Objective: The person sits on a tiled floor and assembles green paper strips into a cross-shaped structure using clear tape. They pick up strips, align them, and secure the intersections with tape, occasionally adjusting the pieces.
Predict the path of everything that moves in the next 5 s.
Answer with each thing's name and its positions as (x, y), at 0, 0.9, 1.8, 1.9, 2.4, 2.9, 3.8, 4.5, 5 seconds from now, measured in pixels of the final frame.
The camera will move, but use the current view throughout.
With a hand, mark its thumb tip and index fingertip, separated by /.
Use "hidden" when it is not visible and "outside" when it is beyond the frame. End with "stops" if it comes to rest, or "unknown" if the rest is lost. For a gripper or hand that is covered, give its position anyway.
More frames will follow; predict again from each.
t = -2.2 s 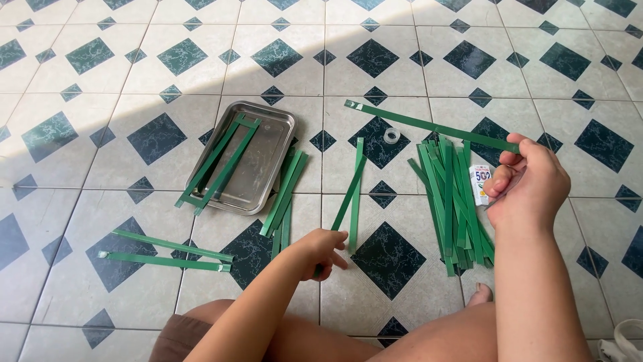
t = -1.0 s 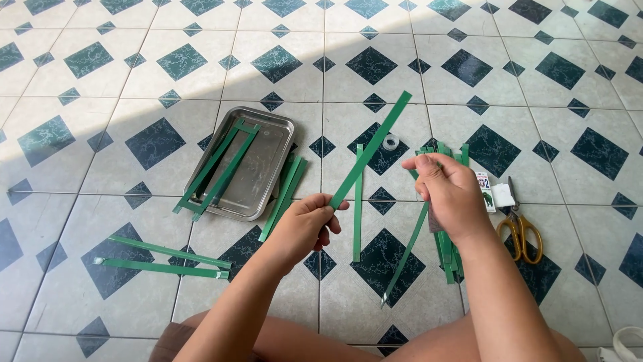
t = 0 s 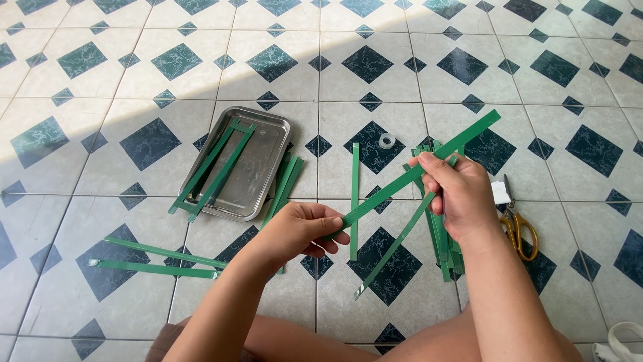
green strip with taped end: (406, 231) (410, 218) (412, 209) (416, 210) (415, 211) (414, 211) (417, 210) (416, 212) (409, 208)
plain green strip: (412, 175) (374, 185) (380, 167) (382, 167) (377, 166) (378, 169) (385, 173) (384, 171) (376, 170)
small clear plastic protractor: hidden hidden (462, 199) (465, 198) (450, 207) hidden hidden hidden hidden
left hand: (343, 222)/(347, 225) (299, 222)/(308, 224) (297, 187)/(303, 191) (295, 188)/(304, 188) (294, 186)/(294, 188) (294, 196)/(298, 198) (291, 210)/(310, 197) (301, 197)/(301, 197) (293, 188)/(294, 194)
right hand: (424, 154)/(417, 159) (435, 150)/(417, 154) (461, 138)/(459, 159) (464, 139)/(465, 161) (444, 152)/(448, 162) (457, 144)/(454, 162) (476, 142)/(480, 160) (446, 150)/(457, 163) (459, 144)/(450, 165)

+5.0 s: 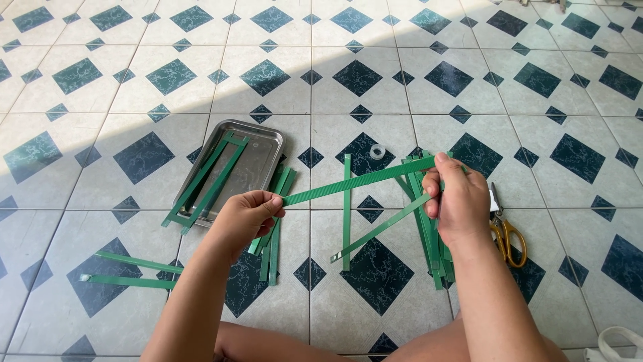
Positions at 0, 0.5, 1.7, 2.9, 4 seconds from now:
plain green strip: (364, 180) (364, 179) (349, 151) (377, 181) (330, 213)
small clear plastic protractor: hidden (433, 217) hidden hidden (452, 208)
left hand: (284, 199)/(285, 205) (282, 200)/(286, 205) (318, 219)/(322, 226) (304, 211)/(306, 215) (318, 216)/(324, 236)
right hand: (442, 154)/(434, 174) (419, 165)/(425, 176) (443, 153)/(433, 154) (442, 151)/(425, 164) (454, 159)/(439, 149)

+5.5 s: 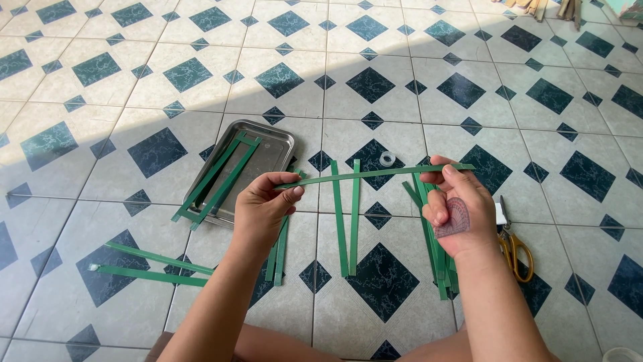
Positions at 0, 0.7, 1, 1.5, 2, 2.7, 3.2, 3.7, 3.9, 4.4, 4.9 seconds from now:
green strip with taped end: (374, 173) (376, 172) (376, 172) (375, 170) (383, 175) (380, 176) (384, 175) (378, 208) (229, 166) (129, 282) (129, 282)
small clear plastic protractor: (453, 218) (452, 218) (452, 218) (454, 217) (454, 218) (448, 219) (450, 222) (447, 220) (450, 221) (444, 217) (396, 237)
left hand: (306, 187)/(297, 178) (304, 186)/(296, 178) (305, 187)/(296, 179) (289, 182)/(285, 167) (293, 184)/(292, 180) (292, 183)/(289, 171) (291, 180)/(290, 176) (300, 261)/(304, 267) (223, 237)/(230, 247) (174, 271)/(171, 289) (311, 223)/(309, 220)
right hand: (449, 170)/(435, 161) (450, 168)/(434, 161) (452, 167)/(436, 160) (446, 172)/(433, 160) (451, 170)/(435, 163) (438, 175)/(429, 163) (434, 182)/(430, 168) (441, 167)/(422, 169) (442, 168)/(423, 164) (438, 171)/(423, 170) (404, 236)/(393, 237)

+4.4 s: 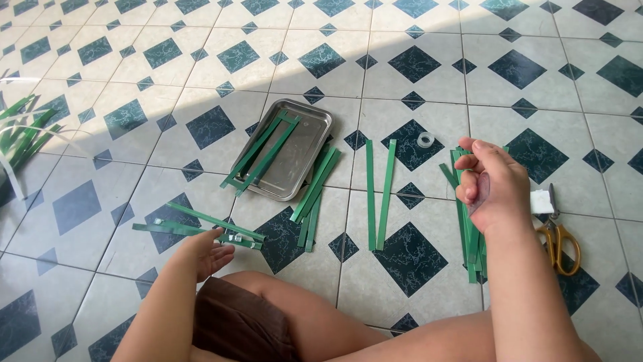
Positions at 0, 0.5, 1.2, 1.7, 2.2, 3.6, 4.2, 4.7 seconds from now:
plain green strip: (371, 194) (371, 194) (371, 194) (378, 196) (376, 200) (363, 184) stops
plain green strip: (387, 194) (387, 194) (390, 191) (383, 196) (380, 201) (370, 183) (368, 182) (367, 179)
small clear plastic protractor: (479, 193) (428, 212) (381, 230) (387, 232) (392, 236) (379, 244) stops
left hand: (223, 228)/(220, 244) (343, 187)/(342, 187) (357, 207)/(356, 206) (355, 209)/(354, 206) (350, 206)/(348, 204) (366, 190)/(359, 195) (366, 184)/(359, 187) (368, 181)/(359, 193)
right hand: (476, 145)/(460, 144) (438, 214)/(426, 215) (381, 214)/(401, 208) (387, 221)/(395, 216) (388, 226)/(392, 229) (365, 211)/(369, 218) (356, 211)/(364, 219) (356, 211)/(362, 216)

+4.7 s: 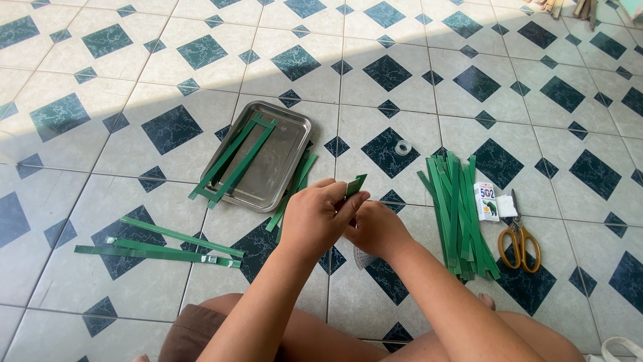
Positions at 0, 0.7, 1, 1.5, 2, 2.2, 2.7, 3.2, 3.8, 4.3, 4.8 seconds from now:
plain green strip: (353, 191) (363, 195) (364, 194) (365, 199) (353, 202) (338, 219) (354, 183) stops
plain green strip: (357, 189) (367, 194) (368, 193) (370, 197) (388, 202) (451, 185) (397, 201) (332, 240) (344, 248) (314, 260) (339, 258)
small clear plastic protractor: (363, 255) (362, 256) (361, 255) (364, 256) (417, 263) (456, 263) (423, 259) (444, 250) (422, 234) (289, 198) (248, 182)
left hand: (365, 193)/(354, 205) (373, 198)/(372, 192) (373, 199)/(372, 192) (376, 210)/(366, 203) (354, 187)/(356, 189) (336, 187)/(345, 183) (396, 179)/(379, 184) (329, 241)/(332, 247) (340, 250)/(349, 252) (340, 265)/(344, 269) (341, 259)/(344, 259)
right hand: (343, 222)/(347, 226) (346, 221)/(349, 225) (347, 221)/(351, 226) (343, 225)/(350, 232) (380, 225)/(391, 239) (432, 208)/(440, 236) (385, 216)/(398, 237) (420, 221)/(415, 234) (430, 225)/(418, 216) (300, 195)/(300, 182) (438, 195)/(438, 187)

